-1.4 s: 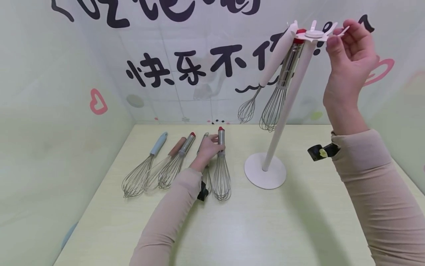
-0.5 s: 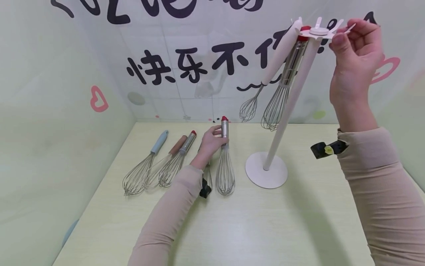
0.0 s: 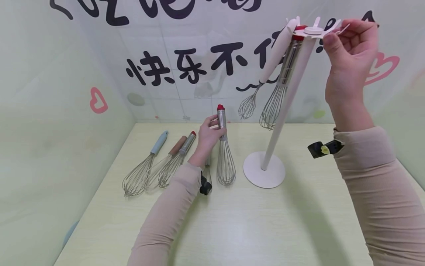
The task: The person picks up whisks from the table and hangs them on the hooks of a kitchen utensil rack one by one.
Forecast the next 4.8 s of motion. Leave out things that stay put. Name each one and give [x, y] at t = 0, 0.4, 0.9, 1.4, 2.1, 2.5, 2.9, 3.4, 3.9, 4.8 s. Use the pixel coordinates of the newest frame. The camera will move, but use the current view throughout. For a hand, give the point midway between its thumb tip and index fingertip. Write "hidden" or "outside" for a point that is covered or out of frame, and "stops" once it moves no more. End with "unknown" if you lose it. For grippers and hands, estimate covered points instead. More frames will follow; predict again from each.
white utensil rack: [286, 103] [283, 103] [279, 103] stops
steel whisk with red cap: [224, 145] [224, 135] [225, 123] [230, 115] [233, 100] [235, 94] [238, 88] [247, 82] [251, 80] [258, 86]
left hand: [216, 122] [215, 112] [216, 100] [223, 92] [229, 74] [235, 67] [238, 62] [248, 56] [253, 55] [262, 63]
right hand: [328, 29] [322, 30] [314, 30] stops

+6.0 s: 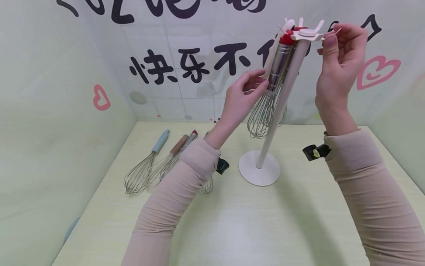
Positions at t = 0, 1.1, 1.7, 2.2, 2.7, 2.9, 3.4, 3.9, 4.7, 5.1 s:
small steel whisk: [209, 183] [209, 183] [209, 183] [209, 183] [209, 183] [209, 183] [209, 183] [209, 183] [209, 183] [210, 164]
left hand: [260, 78] [219, 101] [211, 113] [211, 122] [209, 130] [209, 132] [206, 137] [205, 141] [207, 146] [208, 148]

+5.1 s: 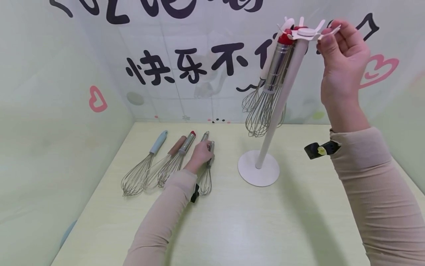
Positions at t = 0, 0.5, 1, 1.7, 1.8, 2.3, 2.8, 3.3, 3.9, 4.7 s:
white utensil rack: [280, 103] [276, 103] [274, 103] [270, 103] [270, 103] stops
small steel whisk: [209, 167] [210, 168] [210, 167] [210, 165] [210, 165] [210, 163] [209, 162] [210, 159] [212, 148] [217, 125]
right hand: [322, 28] [316, 31] [312, 32] [305, 34] [304, 34] [300, 34] [318, 25] [311, 24] [307, 28] [305, 30]

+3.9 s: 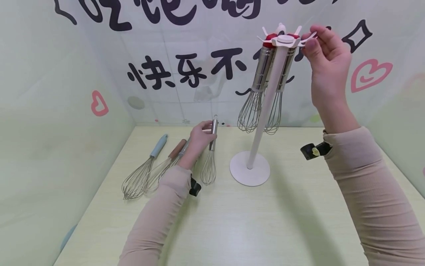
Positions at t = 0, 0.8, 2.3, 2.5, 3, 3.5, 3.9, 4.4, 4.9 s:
small steel whisk: [212, 150] [216, 127] [232, 91] [233, 91] [238, 87] [241, 86] [245, 87] [249, 90] [253, 88]
left hand: [208, 128] [213, 105] [233, 65] [235, 65] [240, 60] [244, 59] [248, 62] [250, 66] [246, 71]

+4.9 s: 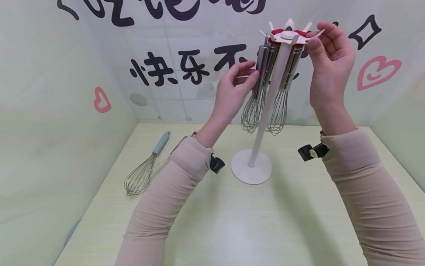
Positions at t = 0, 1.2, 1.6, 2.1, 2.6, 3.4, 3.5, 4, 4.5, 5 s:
left hand: [251, 68] [218, 102] [217, 118] [207, 125] [199, 133] [195, 142] [196, 143] [197, 145] stops
right hand: [308, 33] [307, 33] [307, 34] [308, 33] [309, 34] [304, 37] [303, 37] [297, 36] [303, 34] [313, 31]

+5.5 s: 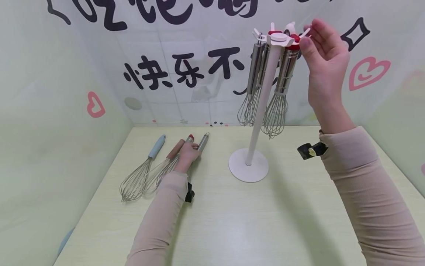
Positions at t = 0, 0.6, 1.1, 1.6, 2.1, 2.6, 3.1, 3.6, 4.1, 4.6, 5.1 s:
long steel whisk: [195, 161] [196, 160] [196, 158] [198, 152] [201, 142] [205, 128] [209, 119] [215, 106] [218, 97] [224, 96] [228, 94]
left hand: [193, 150] [195, 148] [197, 145] [199, 139] [202, 128] [204, 114] [207, 104] [212, 92] [215, 85] [221, 84] [226, 83]
right hand: [300, 30] [297, 31] [296, 30] [297, 30] [293, 32] [291, 33] stops

